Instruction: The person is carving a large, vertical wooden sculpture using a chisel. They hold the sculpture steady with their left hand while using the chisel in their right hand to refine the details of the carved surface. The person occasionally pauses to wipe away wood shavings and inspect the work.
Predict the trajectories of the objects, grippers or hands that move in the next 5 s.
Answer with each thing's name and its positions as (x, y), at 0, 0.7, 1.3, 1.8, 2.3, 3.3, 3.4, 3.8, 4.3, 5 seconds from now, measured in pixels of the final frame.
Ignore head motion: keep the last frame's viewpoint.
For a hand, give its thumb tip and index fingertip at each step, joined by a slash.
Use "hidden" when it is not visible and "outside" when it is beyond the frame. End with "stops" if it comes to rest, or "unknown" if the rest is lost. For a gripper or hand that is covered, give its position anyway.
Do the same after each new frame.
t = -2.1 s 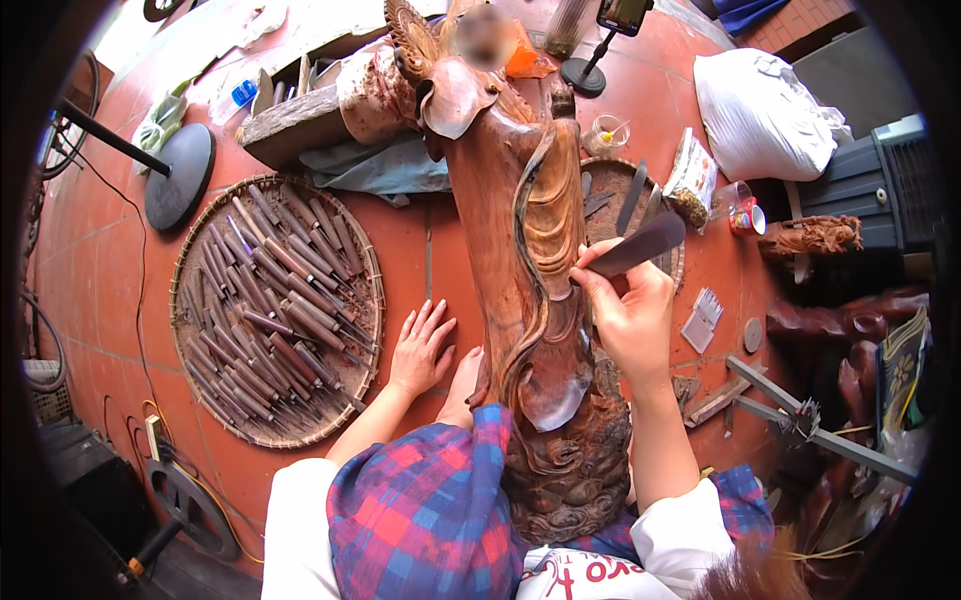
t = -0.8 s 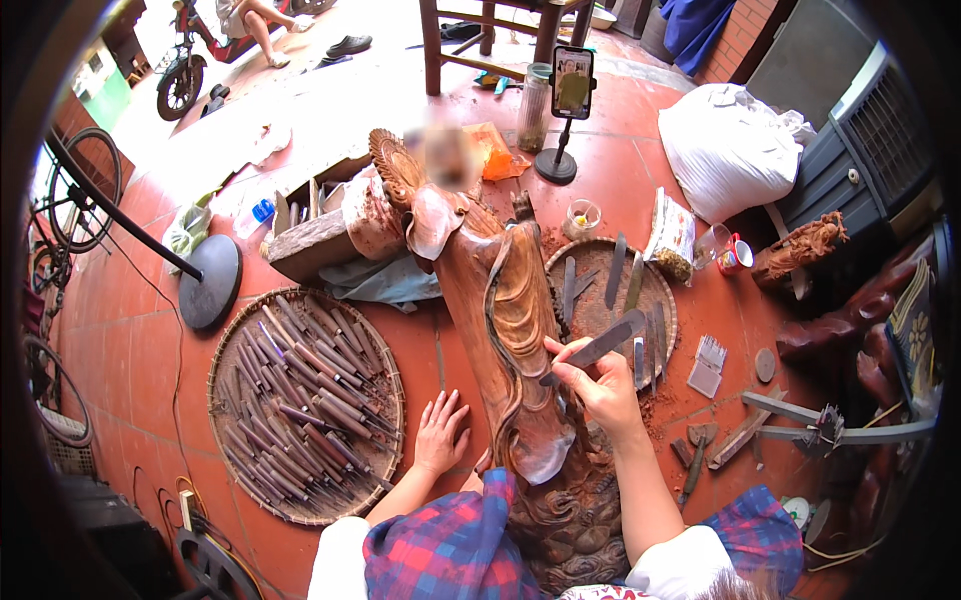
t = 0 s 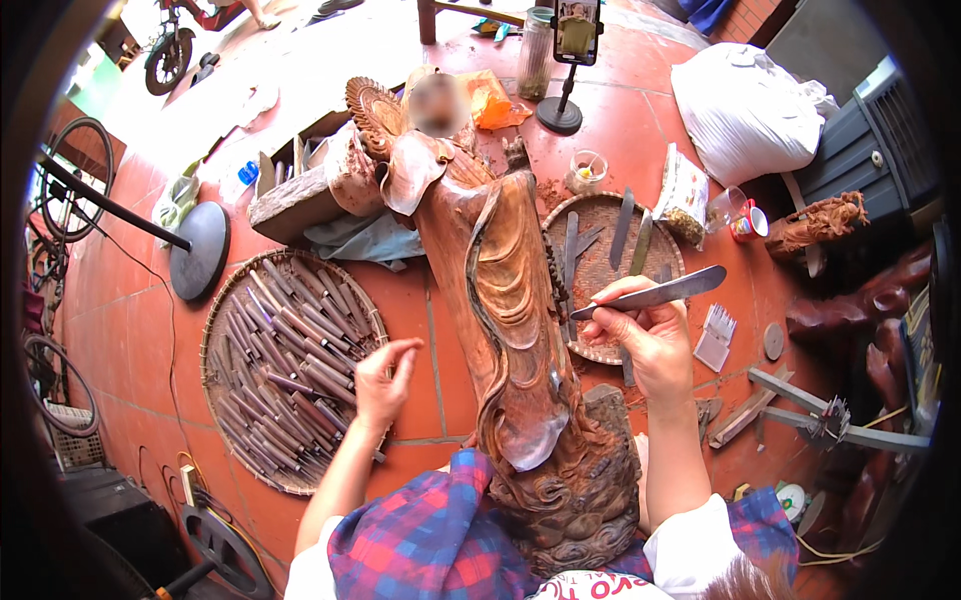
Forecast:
tapered flat steel scraper blade: (652, 295) (615, 302) (620, 297) (639, 307) (624, 336) (605, 326) (605, 322) (608, 304) (606, 316) (613, 317)
left hand: (412, 353)/(416, 343) (549, 329)/(529, 279) (565, 328)/(531, 305) (540, 269)/(523, 249) (465, 387)/(459, 362) (452, 397)/(452, 375) stops
right hand: (598, 311)/(597, 291) (555, 326)/(549, 315) (564, 324)/(555, 307) (574, 319)/(579, 304) (556, 334)/(564, 330) (544, 337)/(552, 333) (547, 336)/(553, 331) stops

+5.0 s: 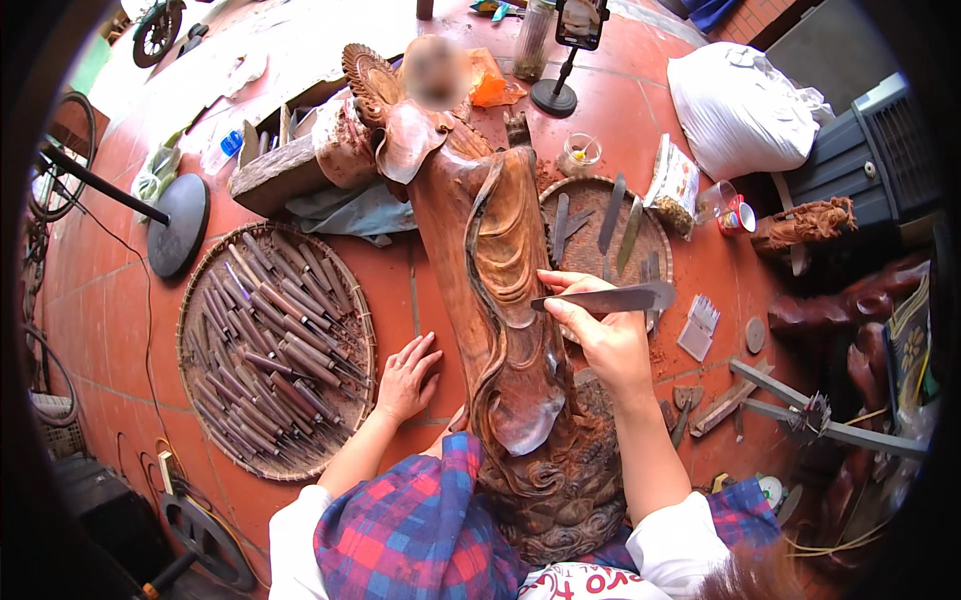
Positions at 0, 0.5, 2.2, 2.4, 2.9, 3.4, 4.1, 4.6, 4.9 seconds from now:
tapered flat steel scraper blade: (605, 300) (646, 337) (613, 290) (613, 290) (613, 290) (613, 290) (613, 290) (613, 290) hidden
flat steel scraper with rounded shiny end: hidden hidden (610, 336) (616, 349) (574, 332) (566, 328) (565, 325) (602, 310) (589, 320)
right hand: (545, 308)/(548, 306) (576, 312)/(580, 318) (615, 327)/(567, 306) (552, 334)/(561, 314) (523, 309)/(530, 304) (520, 307)/(523, 305) (524, 307)/(527, 307) (545, 301)/(548, 305) (525, 305)/(537, 309)

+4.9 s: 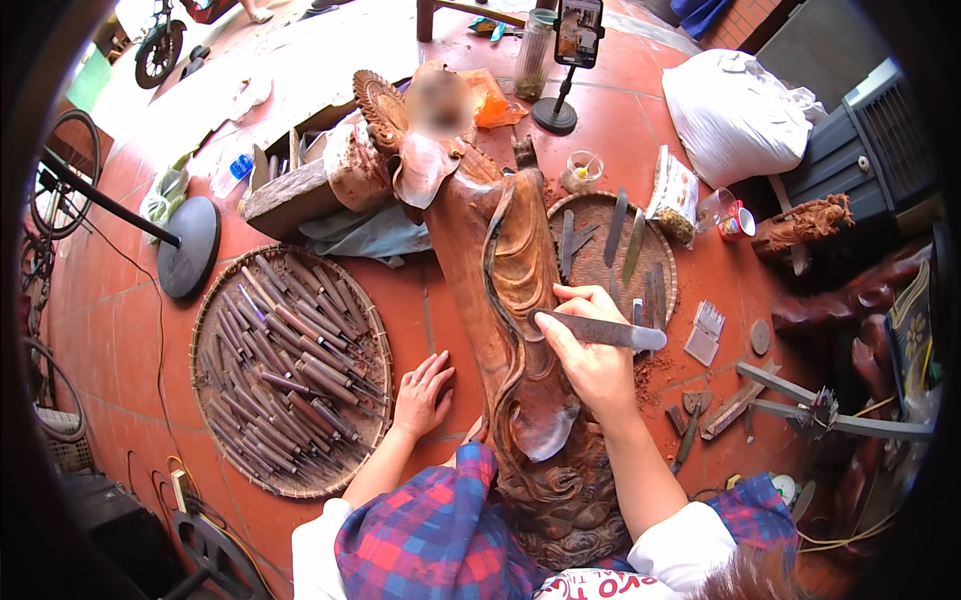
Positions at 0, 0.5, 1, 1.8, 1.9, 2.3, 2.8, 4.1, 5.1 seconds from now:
flat steel scraper with rounded shiny end: (599, 330) (592, 327) (609, 325) (594, 325) (616, 319) (598, 330) (601, 323) (590, 319) (590, 321)

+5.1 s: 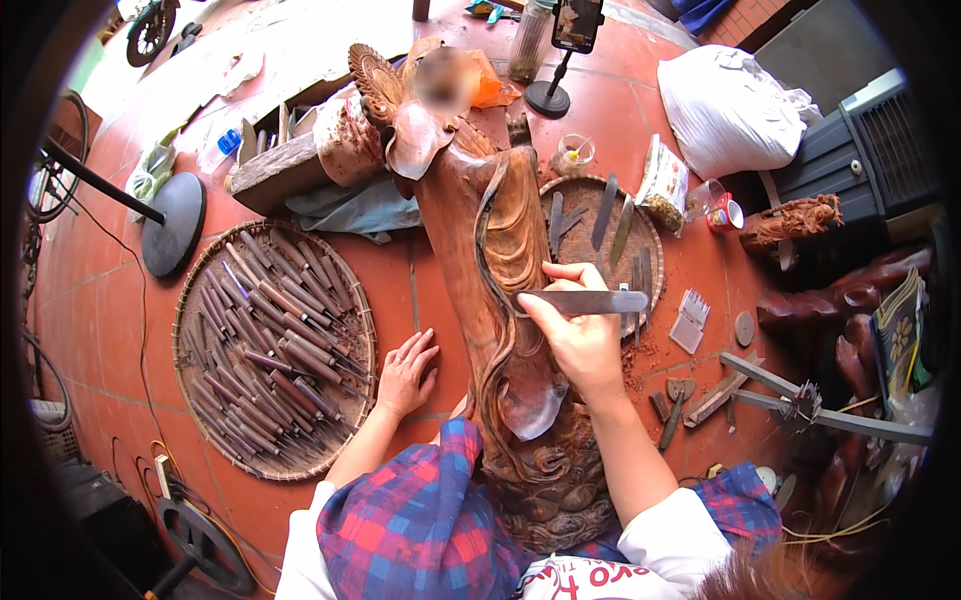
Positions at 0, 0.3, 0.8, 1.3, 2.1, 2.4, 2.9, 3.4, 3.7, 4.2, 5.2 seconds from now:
flat steel scraper with rounded shiny end: (583, 301) (580, 303) (609, 297) (583, 307) (602, 305) (604, 302) (585, 307) (603, 288) (604, 289) (592, 303) (597, 298)
right hand: (527, 297)/(546, 283) (529, 297)/(545, 285) (541, 291)/(556, 277) (527, 299)/(543, 288) (538, 294)/(546, 296) (538, 295)/(550, 297) (532, 293)/(547, 279) (548, 287)/(554, 280) (546, 290)/(550, 278) stops

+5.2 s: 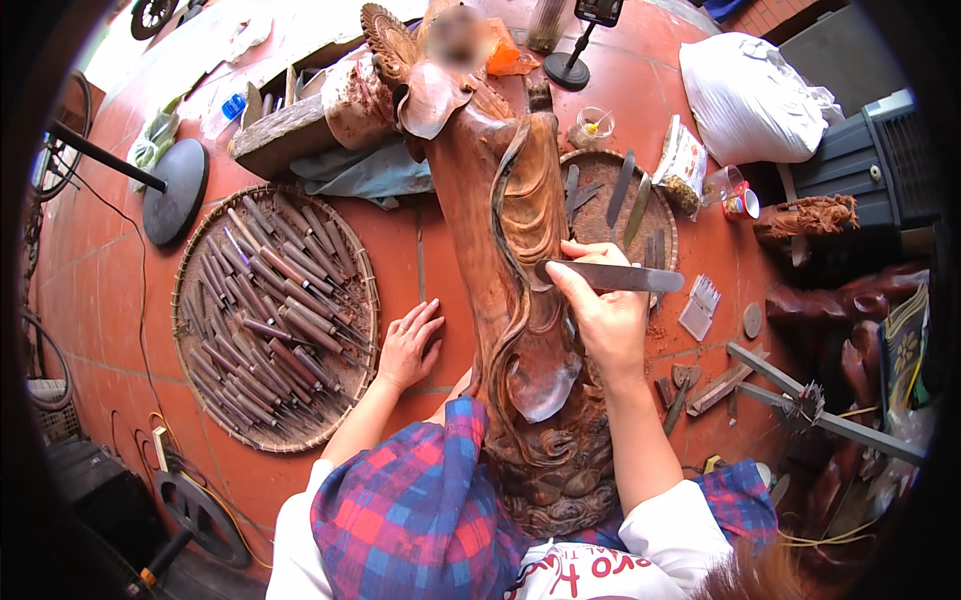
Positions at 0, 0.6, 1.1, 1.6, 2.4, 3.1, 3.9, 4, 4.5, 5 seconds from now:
flat steel scraper with rounded shiny end: (613, 276) (603, 285) (626, 283) (601, 285) (629, 278) (615, 282) (622, 266) (622, 270) (640, 270) (618, 263)
right hand: (555, 267)/(561, 264) (544, 274)/(555, 275) (557, 269)/(563, 266) (544, 274)/(552, 273) (560, 269)/(564, 268) (556, 277)/(563, 275) (556, 273)/(567, 269) (556, 272)/(567, 267) (588, 267)/(591, 252) (562, 270)/(564, 256)

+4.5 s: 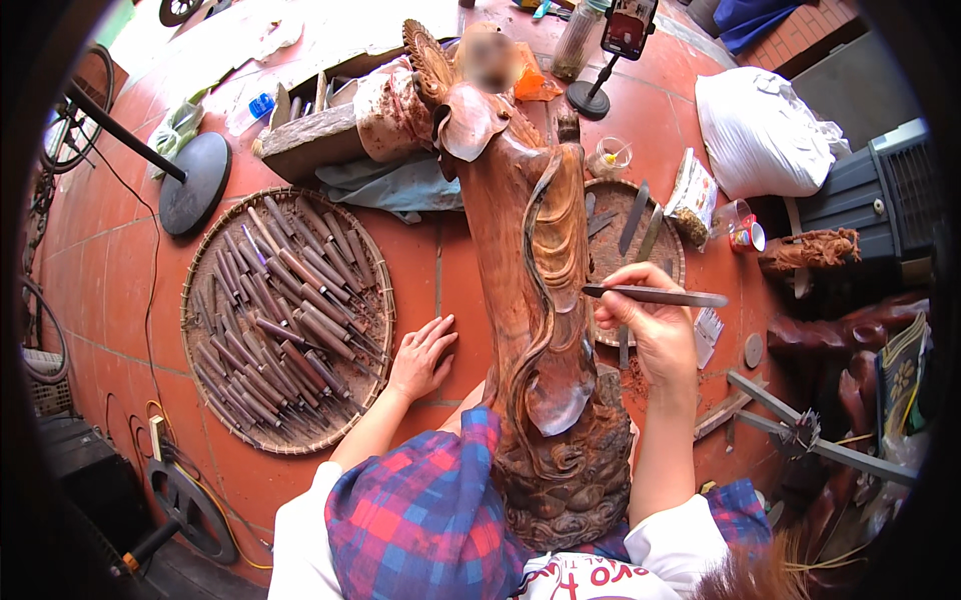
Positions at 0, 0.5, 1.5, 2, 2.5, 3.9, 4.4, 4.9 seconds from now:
flat steel scraper with rounded shiny end: (655, 295) (634, 288) (633, 291) (647, 322) (615, 310) (633, 310) (621, 304) (630, 302)
right hand: (607, 290)/(610, 277) (581, 293)/(584, 279) (576, 287)/(578, 278) (596, 306)/(603, 309) (566, 294)/(574, 300) (574, 292)/(582, 295) (567, 292)/(573, 293) (581, 288)/(589, 290)

